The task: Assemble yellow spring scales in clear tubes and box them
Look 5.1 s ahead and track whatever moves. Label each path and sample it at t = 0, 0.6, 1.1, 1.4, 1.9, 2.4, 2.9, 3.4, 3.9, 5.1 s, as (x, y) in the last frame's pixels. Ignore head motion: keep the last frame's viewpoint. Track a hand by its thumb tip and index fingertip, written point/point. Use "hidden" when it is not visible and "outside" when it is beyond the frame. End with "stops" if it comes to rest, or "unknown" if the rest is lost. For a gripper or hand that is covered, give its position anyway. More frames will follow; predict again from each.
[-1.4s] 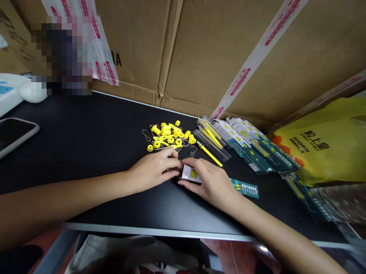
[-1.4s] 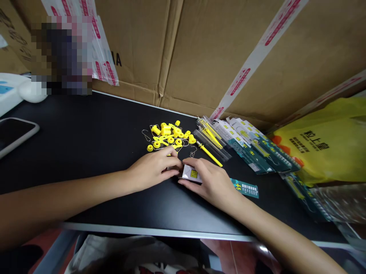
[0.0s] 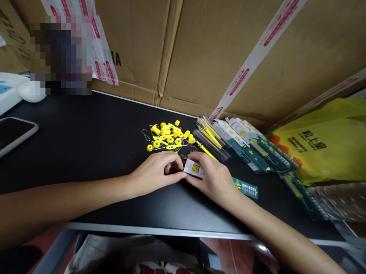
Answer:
white and teal product box: (220, 179) (187, 152) (188, 162) (186, 161) (185, 154) (188, 151) (180, 153) (179, 154) (179, 156) hidden
left hand: (184, 175)/(181, 172) (164, 135)/(163, 137) (159, 128)/(156, 122) (160, 126)/(159, 124) (184, 118)/(181, 108) (189, 115)/(186, 106) (179, 111)/(178, 108) (178, 110)/(182, 101) (178, 108)/(183, 105) (195, 182)/(223, 159)
right hand: (184, 173)/(188, 160) (192, 173)/(189, 151) (188, 176)/(186, 153) (189, 166)/(184, 152) (185, 137)/(190, 120) (187, 123)/(191, 105) (178, 120)/(183, 112) (177, 120)/(185, 112) (176, 122)/(181, 109) unknown

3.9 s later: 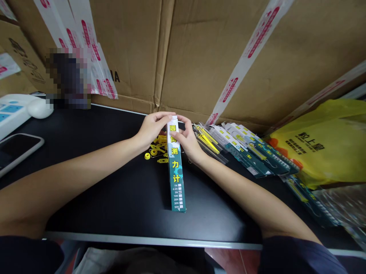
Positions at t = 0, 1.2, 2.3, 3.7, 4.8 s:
white and teal product box: (176, 164) hidden (189, 141) (189, 138) (178, 137)
left hand: (172, 118)/(177, 115) (190, 189)/(215, 165) (180, 180)/(192, 159) (178, 181)/(191, 190) (184, 184)/(187, 186)

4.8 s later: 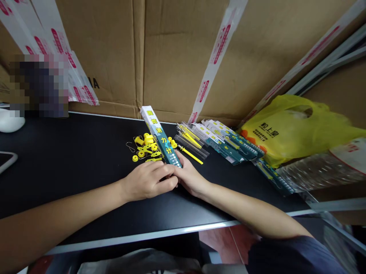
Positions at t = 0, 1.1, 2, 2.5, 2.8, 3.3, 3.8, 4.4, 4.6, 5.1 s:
white and teal product box: (161, 138) (149, 119) stops
yellow scale rod: hidden (190, 156) (190, 156) (190, 156) (190, 156) (190, 156) (189, 151) (174, 158) (174, 157) (174, 165)
left hand: (171, 180)/(174, 181) (168, 186)/(176, 183) (169, 186)/(176, 183) (163, 172)/(167, 172) (143, 137)/(147, 137) (150, 142)/(152, 144) (150, 144)/(153, 145) (161, 158)/(164, 157) (160, 157)/(162, 155) (165, 165)/(167, 163)
right hand: (163, 166)/(164, 156) (163, 126)/(165, 121) (168, 120)/(170, 117) (169, 161)/(167, 164) (168, 161)/(166, 164) (192, 146)/(195, 147) (188, 151)/(193, 152) (181, 145)/(175, 152) (185, 139)/(183, 153) (177, 160)/(182, 169)

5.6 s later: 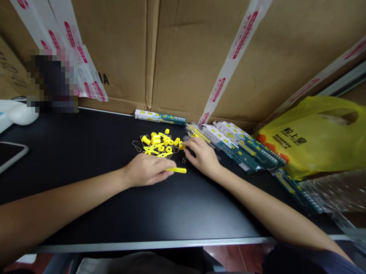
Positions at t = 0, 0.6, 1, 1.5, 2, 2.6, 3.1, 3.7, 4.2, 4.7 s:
yellow scale rod: (174, 170) (169, 157) (167, 156) (170, 156) (171, 163) (171, 161) (167, 154) stops
yellow plastic cap: hidden hidden (182, 145) (181, 152) (172, 162) (176, 159) hidden hidden hidden hidden
left hand: (171, 171)/(173, 168) (168, 159)/(169, 157) (167, 158)/(169, 155) (167, 159)/(169, 157) (168, 167)/(172, 157) (165, 164)/(174, 152) (168, 156)/(169, 154) (167, 155)/(171, 154) (167, 156)/(171, 156) (167, 159)/(170, 157)
right hand: (185, 149)/(181, 146) (167, 152)/(165, 148) (178, 147)/(178, 143) (180, 155)/(186, 155) (171, 169)/(178, 158) (173, 166)/(177, 158) (195, 145)/(195, 139) (189, 161)/(180, 159) (184, 156)/(185, 155) (183, 160)/(186, 158)

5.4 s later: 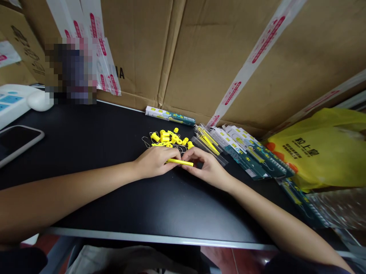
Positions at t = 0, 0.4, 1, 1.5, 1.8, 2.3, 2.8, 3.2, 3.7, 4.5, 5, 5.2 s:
yellow scale rod: (180, 162) (179, 158) (180, 163) (180, 164) (180, 163) (178, 159) (178, 157) (177, 154) (176, 150) (172, 147) stops
small metal hook: hidden (177, 167) (183, 168) hidden hidden hidden hidden (179, 164) (178, 162) (178, 160) stops
left hand: (179, 162)/(178, 163) (178, 160)/(176, 163) (185, 175)/(177, 164) (183, 170)/(179, 167) (181, 165)/(180, 165) (180, 161)/(179, 164) (183, 160)/(180, 162) (183, 158)/(179, 160) (183, 155)/(176, 158) (180, 149)/(175, 153) stops
right hand: (183, 167)/(183, 162) (181, 167)/(183, 162) (183, 161)/(186, 162) (181, 161)/(184, 167) (182, 160)/(185, 166) (181, 161)/(181, 166) (181, 163)/(179, 171) (179, 168)/(180, 164) (177, 178)/(175, 176) (168, 188)/(169, 188) (189, 149)/(187, 151) (191, 147)/(188, 149)

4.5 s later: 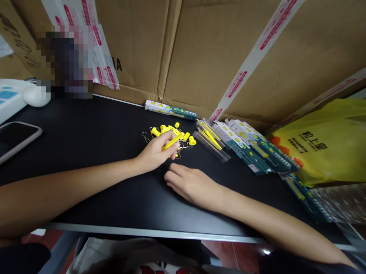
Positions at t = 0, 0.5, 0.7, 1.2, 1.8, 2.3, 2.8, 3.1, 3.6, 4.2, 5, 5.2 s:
yellow scale rod: (172, 142) (172, 141) (172, 142) (173, 142) (178, 153) (176, 150) (179, 161) (177, 157) stops
small metal hook: (178, 155) (179, 153) (179, 154) (179, 156) (183, 154) (187, 152) hidden hidden hidden hidden (181, 157) (178, 161)
left hand: (180, 144)/(175, 148) (180, 144)/(175, 147) (180, 145)/(176, 148) (182, 148)/(179, 150) (181, 155)/(179, 156) (183, 155)/(179, 155) (180, 163)/(178, 165) (180, 160)/(177, 162) (179, 159)/(178, 159) (179, 158)/(176, 160) (176, 154)/(175, 158) (178, 157)/(174, 163)
right hand: (169, 183)/(169, 184) (190, 144)/(188, 146) (192, 142)/(188, 144) (180, 159)/(184, 163) (186, 156)/(193, 156) (182, 160)/(187, 165) (182, 164)/(187, 163) (186, 156)/(189, 158) (181, 161)/(187, 163) (181, 162)/(188, 161) (181, 158)/(186, 160) (181, 159)/(187, 160)

